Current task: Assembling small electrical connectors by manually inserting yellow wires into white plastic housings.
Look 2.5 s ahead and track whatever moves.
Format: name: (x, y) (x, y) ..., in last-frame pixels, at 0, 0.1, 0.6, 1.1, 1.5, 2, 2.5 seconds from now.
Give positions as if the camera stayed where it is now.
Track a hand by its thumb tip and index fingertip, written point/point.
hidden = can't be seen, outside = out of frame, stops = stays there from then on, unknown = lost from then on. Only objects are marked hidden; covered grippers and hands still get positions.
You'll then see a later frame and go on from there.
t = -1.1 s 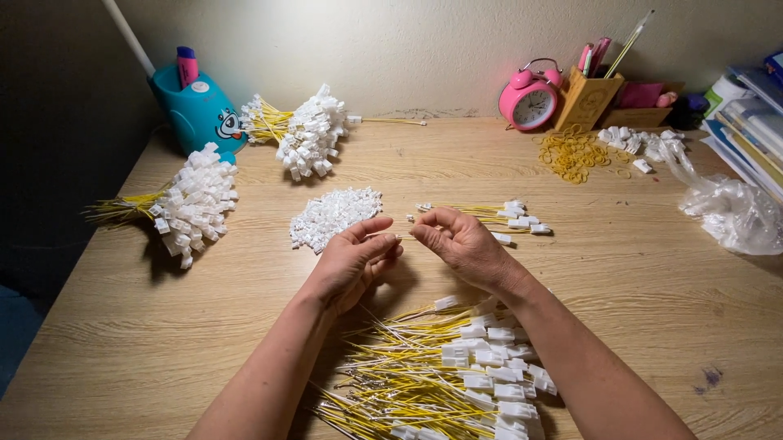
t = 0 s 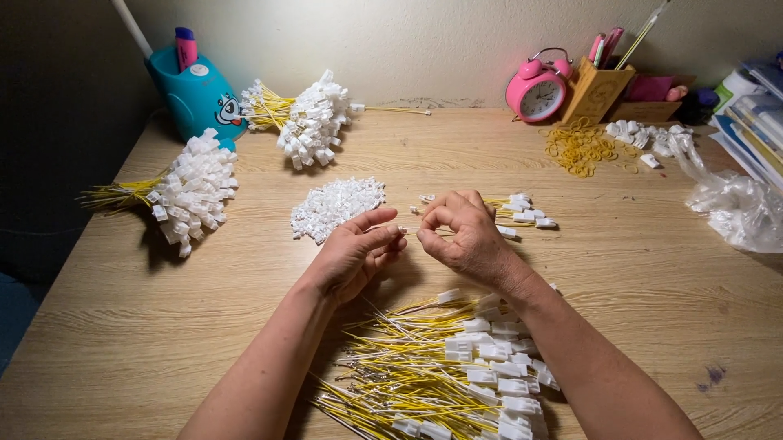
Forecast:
right hand: (417, 234)/(429, 238) (419, 234)/(431, 239) (422, 233)/(431, 237) (419, 235)/(427, 239) (415, 235)/(423, 241) (415, 235)/(416, 220) (417, 245)/(418, 244)

